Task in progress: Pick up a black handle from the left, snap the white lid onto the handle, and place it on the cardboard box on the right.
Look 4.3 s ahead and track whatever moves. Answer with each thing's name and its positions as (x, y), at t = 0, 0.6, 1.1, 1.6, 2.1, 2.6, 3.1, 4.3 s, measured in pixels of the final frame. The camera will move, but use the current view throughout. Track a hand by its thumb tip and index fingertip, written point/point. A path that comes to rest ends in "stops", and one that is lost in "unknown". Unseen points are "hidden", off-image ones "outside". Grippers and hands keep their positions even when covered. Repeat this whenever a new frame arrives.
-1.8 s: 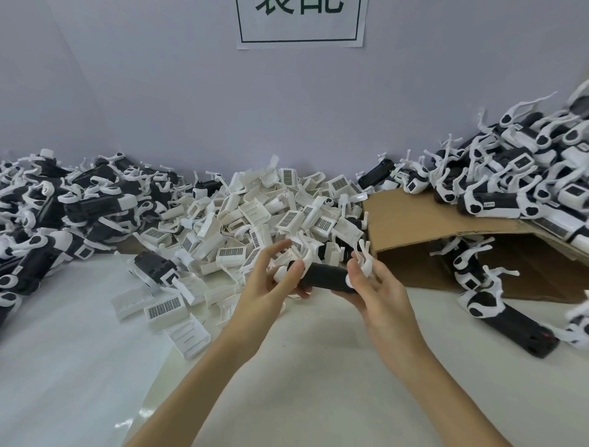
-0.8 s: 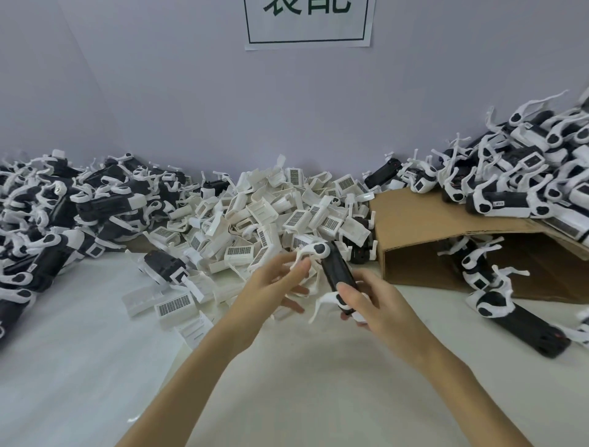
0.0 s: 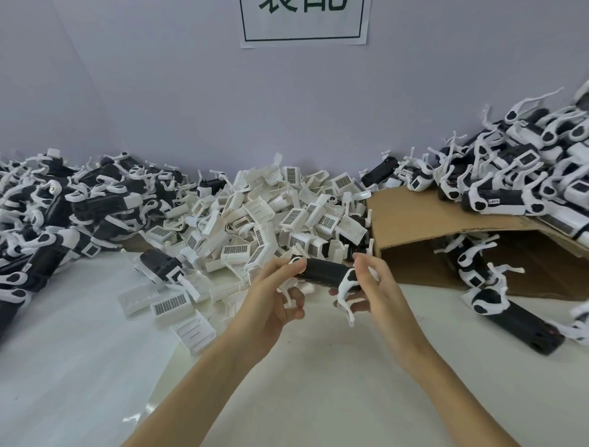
black handle with white legs: (326, 272) (323, 268) (316, 271) (323, 258) (258, 274) (262, 274) (289, 290) (306, 300)
white slotted lid: hidden hidden hidden hidden (305, 270) (315, 275) (358, 271) (337, 287)
left hand: (311, 265)/(304, 269) (294, 248)/(307, 262) (333, 271)/(324, 263) (287, 247)/(303, 238) (234, 249)/(241, 259) (239, 251)/(245, 261) (270, 250)/(274, 270) (278, 250)/(303, 269)
right hand: (359, 263)/(345, 261) (349, 260)/(341, 260) (311, 300)/(332, 250) (352, 259)/(339, 252) (320, 290)/(308, 267) (328, 292)/(329, 278) (357, 265)/(355, 266) (319, 293)/(320, 257)

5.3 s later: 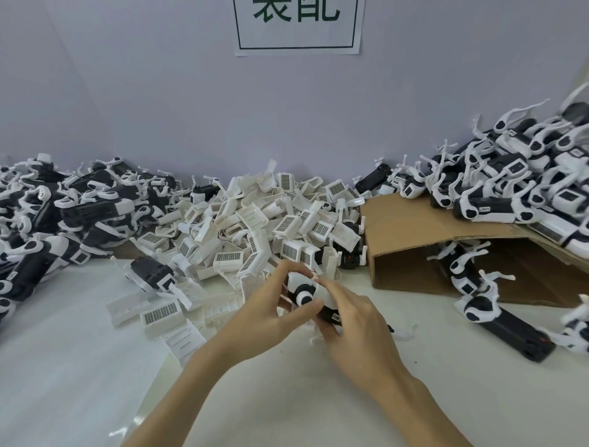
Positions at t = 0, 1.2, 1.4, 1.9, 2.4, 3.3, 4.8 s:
black handle with white legs: (318, 302) (318, 288) (311, 288) (310, 300) (299, 287) hidden hidden
white slotted lid: (324, 293) (318, 296) (311, 296) (319, 295) (306, 281) hidden hidden
black handle with white legs: (152, 274) (152, 274) (152, 274) (152, 274) (152, 274) (152, 274) (311, 282)
left hand: (321, 301)/(313, 278) (305, 287)/(298, 258) (298, 284)/(296, 265) (311, 283)/(307, 273) (295, 262)/(293, 264) (259, 265)/(262, 267) (304, 287)/(293, 283)
right hand: (313, 313)/(313, 275) (310, 313)/(319, 282) (316, 302)/(315, 273) (327, 285)/(315, 273) (305, 308)/(307, 275) (350, 264)/(328, 264) (332, 267)/(308, 277)

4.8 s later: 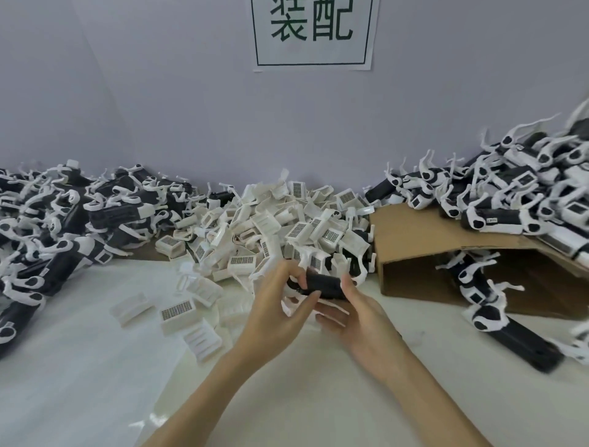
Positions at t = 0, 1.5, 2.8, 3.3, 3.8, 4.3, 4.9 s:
black handle with white legs: (322, 285) (330, 284) (306, 276) (308, 298) (330, 282) (327, 276) (336, 284)
left hand: (315, 290)/(305, 285) (304, 267)/(318, 252) (307, 275)/(306, 256) (308, 323)/(313, 287) (322, 301)/(318, 273) (323, 305)/(314, 255) (325, 282)/(316, 249)
right hand: (342, 272)/(318, 281) (350, 278)/(326, 285) (304, 305)/(314, 261) (331, 280)/(318, 280) (350, 277)/(344, 260) (348, 279)/(351, 278) (326, 303)/(332, 269)

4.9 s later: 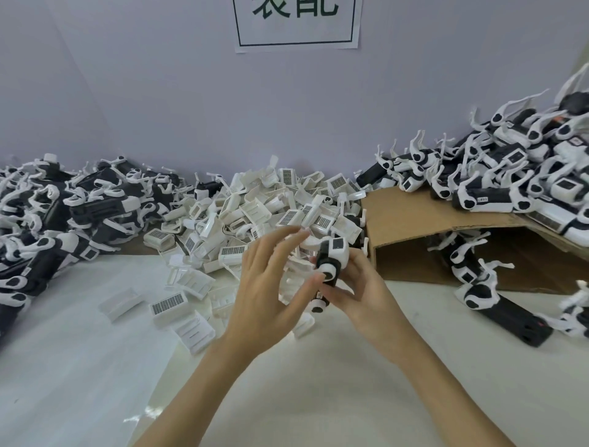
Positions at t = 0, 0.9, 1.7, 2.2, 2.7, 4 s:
black handle with white legs: (328, 270) (319, 283) (272, 285) (251, 274) (281, 296) (310, 286)
white slotted lid: hidden hidden hidden (321, 282) (324, 266) (316, 276)
left hand: (317, 268)/(307, 236) (324, 275)/(316, 244) (237, 237)/(253, 269) (208, 233)/(234, 260) (247, 247)/(268, 277) (304, 292)/(308, 265)
right hand: (319, 289)/(324, 255) (306, 295)/(308, 262) (273, 327)/(295, 267) (311, 293)/(319, 273) (326, 270)/(321, 247) (308, 298)/(316, 259)

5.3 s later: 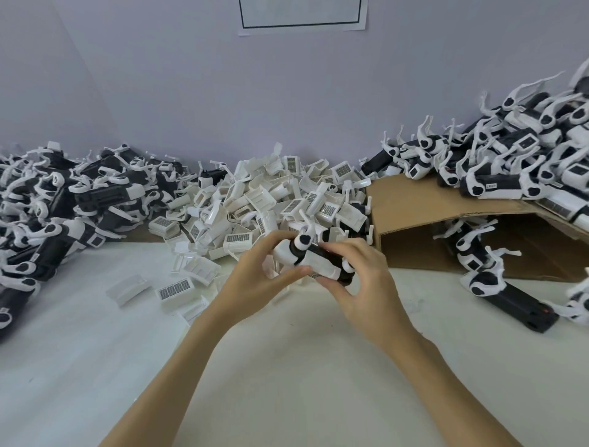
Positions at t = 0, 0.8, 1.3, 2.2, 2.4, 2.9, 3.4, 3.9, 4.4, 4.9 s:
black handle with white legs: (318, 258) (319, 262) (320, 257) (315, 253) (304, 252) (358, 200) (552, 119) stops
white slotted lid: (319, 265) (325, 266) (325, 256) (321, 246) (307, 244) hidden hidden hidden hidden hidden
left hand: (308, 267)/(302, 238) (316, 253)/(311, 254) (319, 255)/(297, 239) (305, 237)/(301, 242) (289, 229)/(295, 247) (257, 223)/(280, 239) (270, 242)/(274, 249) (252, 264)/(245, 262) (237, 218)/(234, 224) (122, 229)/(110, 180)
right hand: (316, 276)/(323, 246) (318, 273)/(320, 259) (318, 278)/(326, 253) (323, 263)/(322, 246) (334, 251)/(320, 275) (390, 190)/(355, 223) (414, 204)/(385, 204) (372, 244)/(353, 245) (373, 245)/(353, 246) (361, 244)/(339, 248)

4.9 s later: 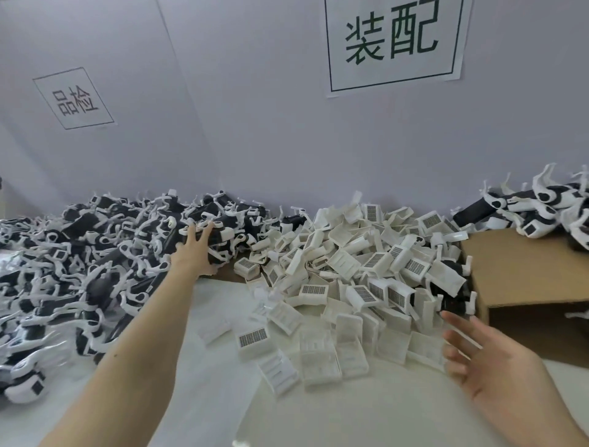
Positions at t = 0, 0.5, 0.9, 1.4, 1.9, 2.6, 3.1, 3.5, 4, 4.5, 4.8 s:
black handle with white legs: (202, 237) (247, 266) (303, 276) (420, 352) (428, 344) (429, 335) (428, 356) (410, 341) (411, 338) (410, 324) (398, 335)
left hand: (214, 269)/(210, 225) (242, 280)/(239, 259) (311, 286)/(292, 248) (399, 357)/(404, 315) (399, 332)/(390, 314) (395, 335)/(375, 289) (431, 359)/(409, 318) (372, 304)/(376, 309) (387, 310)/(388, 311) (385, 328)/(369, 309) (356, 292)/(375, 309)
right hand: (464, 318)/(434, 318) (458, 320)/(429, 320) (454, 324)/(425, 321) (423, 332)/(421, 318) (446, 319)/(429, 320) (433, 333)/(428, 306) (392, 369)/(407, 311) (392, 360)/(415, 303) (438, 333)/(417, 328) (421, 353)/(441, 298) (410, 357)/(415, 304)

